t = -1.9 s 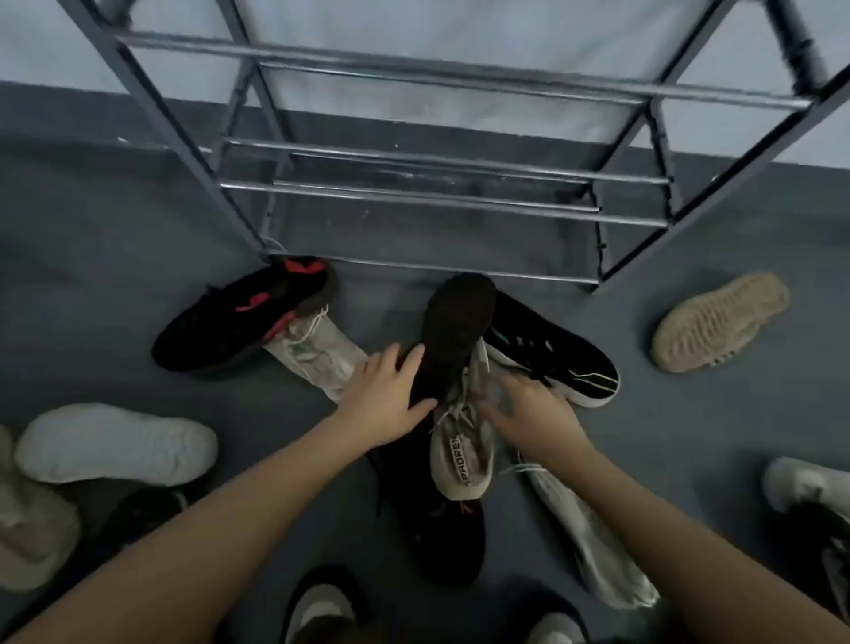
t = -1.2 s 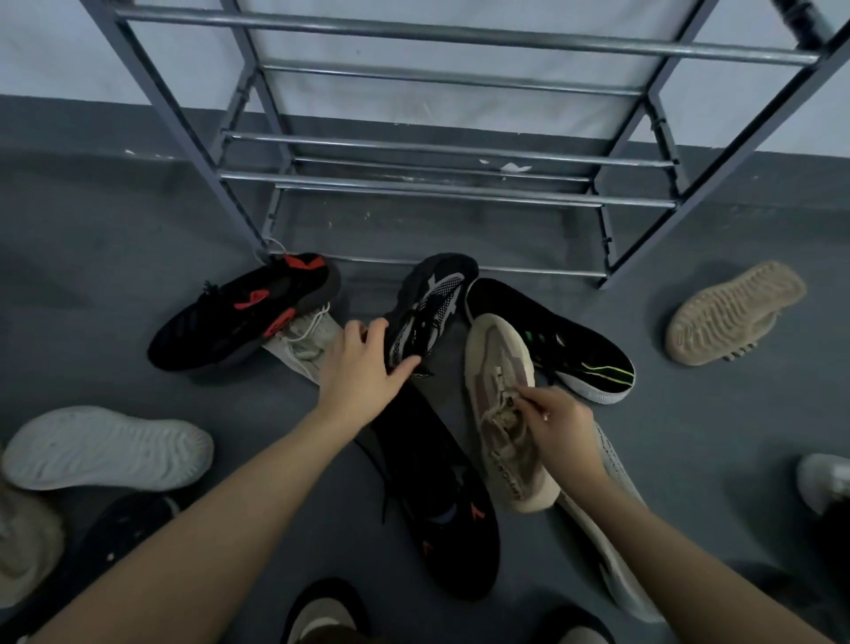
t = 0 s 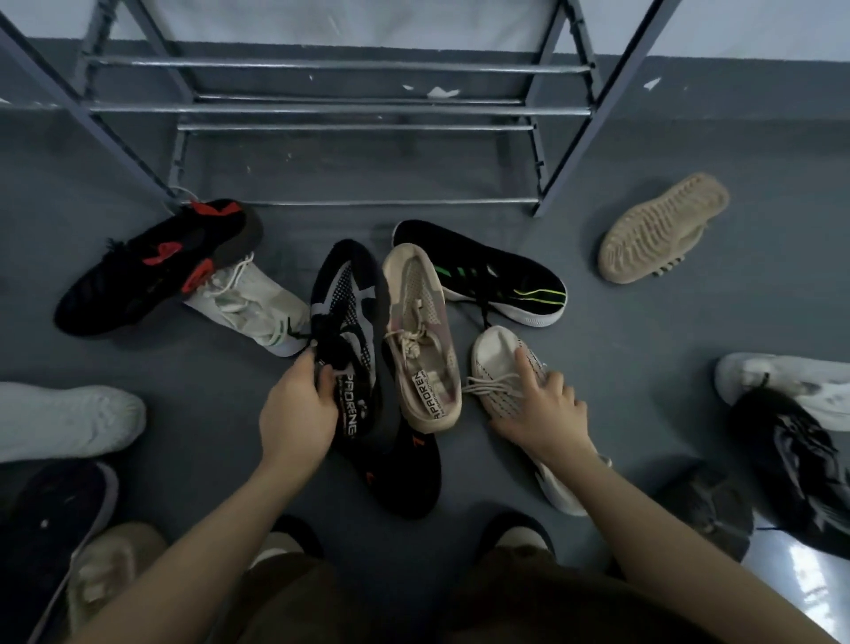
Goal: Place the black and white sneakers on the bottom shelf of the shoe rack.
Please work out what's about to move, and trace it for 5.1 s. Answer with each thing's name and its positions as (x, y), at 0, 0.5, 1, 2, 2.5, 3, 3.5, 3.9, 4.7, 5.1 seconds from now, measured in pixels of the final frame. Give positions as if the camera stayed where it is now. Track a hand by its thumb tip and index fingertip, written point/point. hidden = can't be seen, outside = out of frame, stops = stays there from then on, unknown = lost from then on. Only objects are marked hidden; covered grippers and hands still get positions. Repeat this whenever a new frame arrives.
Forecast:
black and white patterned sneaker: (347, 339) (330, 359) (315, 370) (199, 414) (196, 406) stops
black and white patterned sneaker: (794, 465) (794, 465) (794, 465) (794, 465) (794, 465) (794, 465) (794, 465) (794, 465) (840, 484) (831, 482)
white knit sneaker with green heel stripes: (529, 414) (480, 324) (480, 303) stops
black sneaker with red accents: (157, 267) (157, 267) (157, 267) (157, 267) (161, 259) (346, 283) (387, 332) (455, 320) (594, 390) (595, 378)
left hand: (322, 365)/(325, 355) (326, 366)/(295, 353) (286, 370)/(280, 341) (164, 361)/(150, 341) (183, 294)/(168, 270) (332, 329)/(322, 310) (386, 348)/(347, 335) (437, 339)/(415, 278) (608, 412)/(602, 380) (729, 430)/(763, 395)
right hand: (490, 418)/(524, 346) (434, 310)/(488, 253) (395, 344)/(404, 312) (199, 292)/(181, 264) (211, 261)/(213, 265) (363, 327)/(371, 338) (426, 328)/(431, 313) (514, 342)/(506, 336) (730, 415)/(783, 391) (742, 420)/(808, 412)

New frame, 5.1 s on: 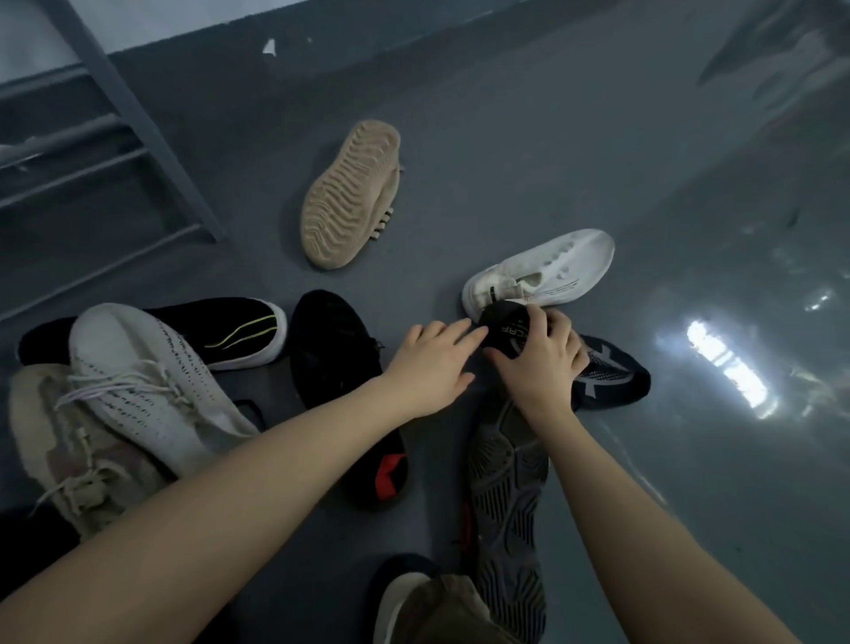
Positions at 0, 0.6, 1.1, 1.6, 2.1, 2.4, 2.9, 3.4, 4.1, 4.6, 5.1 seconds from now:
black and white patterned sneaker: (571, 359) (525, 342) (173, 436) (79, 484) outside outside outside outside outside outside outside
left hand: (473, 367)/(485, 316) (468, 341)/(466, 298) (135, 518)/(81, 507) outside outside outside outside outside outside outside outside
right hand: (487, 345)/(531, 307) (479, 360)/(486, 295) (199, 481)/(176, 382) (30, 521)/(140, 427) outside outside outside outside outside outside outside

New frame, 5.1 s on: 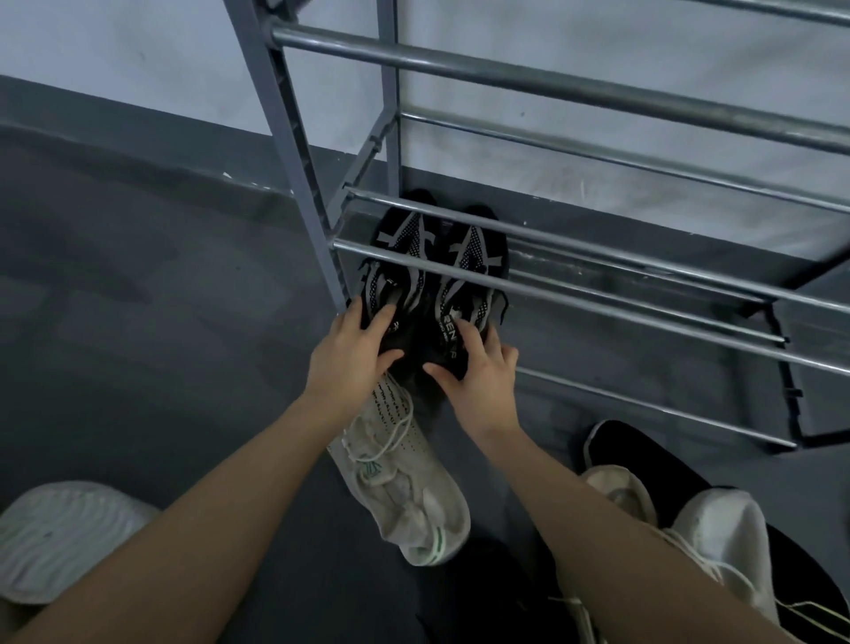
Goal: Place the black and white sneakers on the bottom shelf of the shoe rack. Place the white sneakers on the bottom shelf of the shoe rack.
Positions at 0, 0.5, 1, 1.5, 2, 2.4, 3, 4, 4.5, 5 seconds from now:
white knit sneaker with green heel stripes: (728, 558) (728, 558) (678, 588) (641, 562) (558, 502) (438, 443) (334, 472) (470, 517) (384, 484) (447, 517)
white knit sneaker with green heel stripes: (398, 471) (398, 471) (398, 471) (398, 471) (398, 471) (398, 471) (401, 430) (582, 537) (583, 538) (573, 557)
left hand: (396, 351)/(387, 307) (397, 352)/(388, 307) (628, 576)/(613, 515) outside/(694, 613) outside/(610, 607) (396, 630)/(366, 532) (245, 558)/(235, 521) (471, 627)/(457, 593) (345, 557)/(341, 519) (412, 623)/(412, 575)
right hand: (429, 361)/(455, 321) (442, 366)/(474, 308) (708, 597)/(721, 554) outside outside/(717, 643) (517, 558)/(496, 551) (423, 484)/(428, 442) outside/(659, 608) (469, 474)/(480, 446) (600, 548)/(585, 561)

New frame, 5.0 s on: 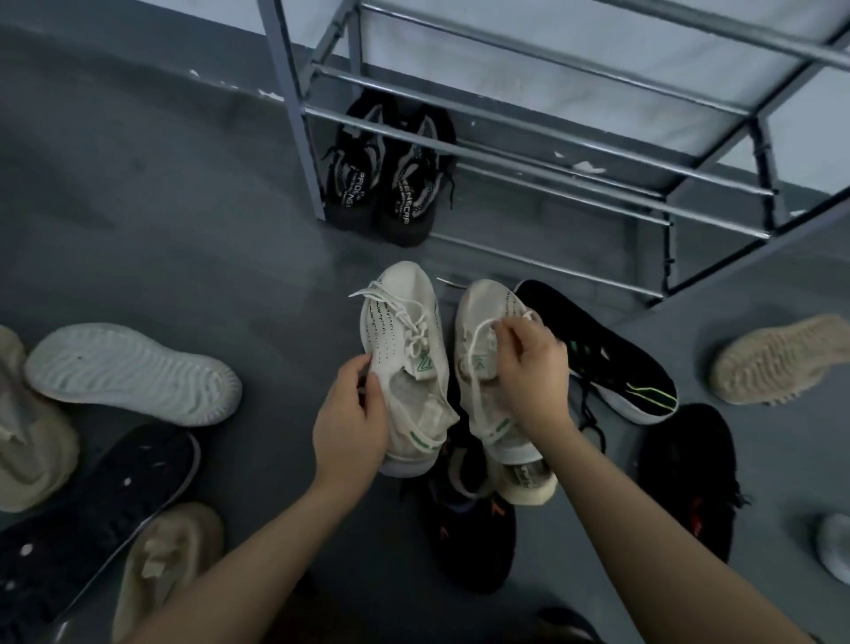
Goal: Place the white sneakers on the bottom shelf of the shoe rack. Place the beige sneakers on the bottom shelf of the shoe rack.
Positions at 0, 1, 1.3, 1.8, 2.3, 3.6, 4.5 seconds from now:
white knit sneaker with green heel stripes: (405, 367) (429, 362) (425, 357) (449, 260) (475, 197) (480, 189) (475, 196)
white knit sneaker with green heel stripes: (494, 369) (502, 369) (498, 361) (548, 283) (541, 209) (538, 203) (533, 219)
beige sneaker with lettered heel tab: (523, 478) (523, 478) (523, 478) (523, 478) (523, 478) (523, 478) (551, 408)
left hand: (372, 374)/(373, 352) (450, 453)/(399, 366) (462, 432)/(399, 358) (476, 348)/(443, 285) (484, 259)/(463, 210) (480, 257)/(460, 200) (561, 426)/(531, 386)
right hand: (500, 325)/(492, 340) (494, 446)/(538, 387) (482, 434)/(545, 381) (544, 351)/(589, 321) (527, 241)/(572, 220) (500, 251)/(552, 219) (592, 409)/(580, 395)

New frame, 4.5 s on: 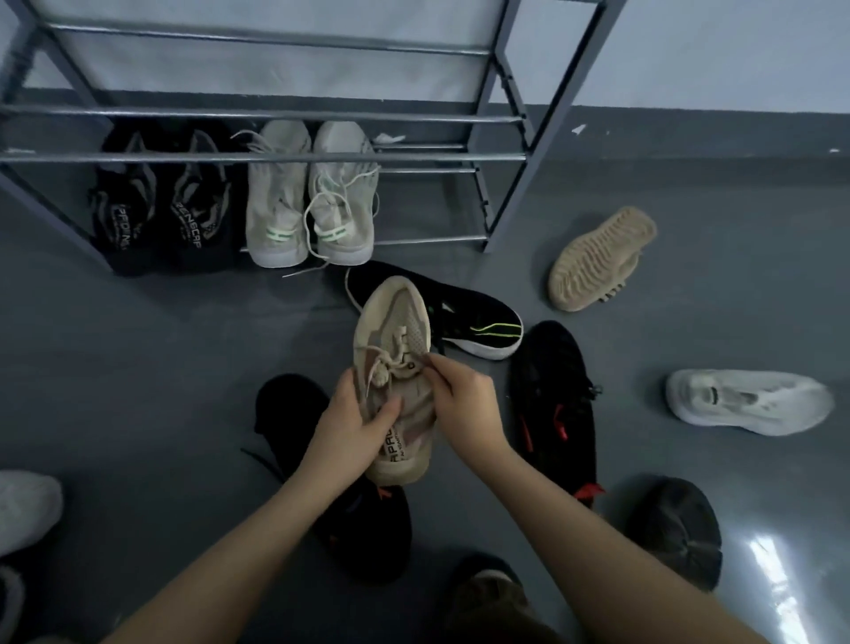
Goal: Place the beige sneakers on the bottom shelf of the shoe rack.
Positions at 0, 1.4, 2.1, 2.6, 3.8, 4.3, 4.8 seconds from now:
beige sneaker with lettered heel tab: (393, 380) (457, 302) (384, 354) (393, 362) outside outside (172, 447)
tan sneaker with ribbed sole: (600, 259) (593, 244) (477, 320) (469, 331) stops
left hand: (402, 393)/(373, 366) (440, 300)/(433, 280) (359, 357)/(349, 336) (378, 368)/(367, 346) outside outside outside
right hand: (428, 367)/(417, 356) (574, 274)/(592, 253) (496, 386)/(513, 354) (424, 388)/(433, 348) outside outside (164, 422)/(157, 417)

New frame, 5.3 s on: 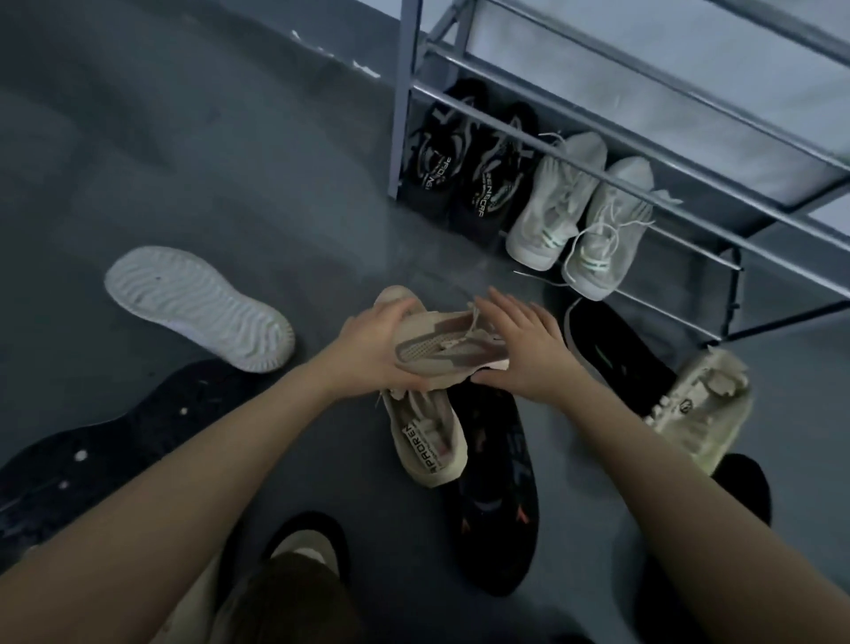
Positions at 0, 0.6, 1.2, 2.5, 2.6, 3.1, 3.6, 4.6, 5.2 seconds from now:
beige sneaker with lettered heel tab: (421, 398) (421, 398) (416, 381) (703, 258) (704, 252) (701, 239) (717, 240) (706, 251) (713, 267)
beige sneaker with lettered heel tab: (449, 345) (493, 317) (491, 372) (786, 302) (786, 285) (764, 268) (778, 269) (770, 274) (779, 288)
tan sneaker with ribbed sole: (700, 412) (700, 412) (700, 412) (700, 412) (700, 412) (700, 412) (700, 412) (700, 412) (710, 432)
left hand: (436, 386)/(426, 311) (429, 313)/(398, 244) (480, 428)/(385, 374) (697, 328)/(679, 255) (702, 310)/(683, 244) (694, 296)/(676, 251) (718, 282)/(687, 253) (667, 314)/(673, 271) (673, 422)/(656, 391)
right hand: (468, 372)/(475, 292) (488, 352)/(519, 302) (475, 425)/(525, 358) (731, 338)/(777, 332) (728, 317)/(768, 319) (718, 292)/(742, 307) (720, 305)/(743, 311) (709, 319)/(719, 314) (705, 428)/(747, 401)

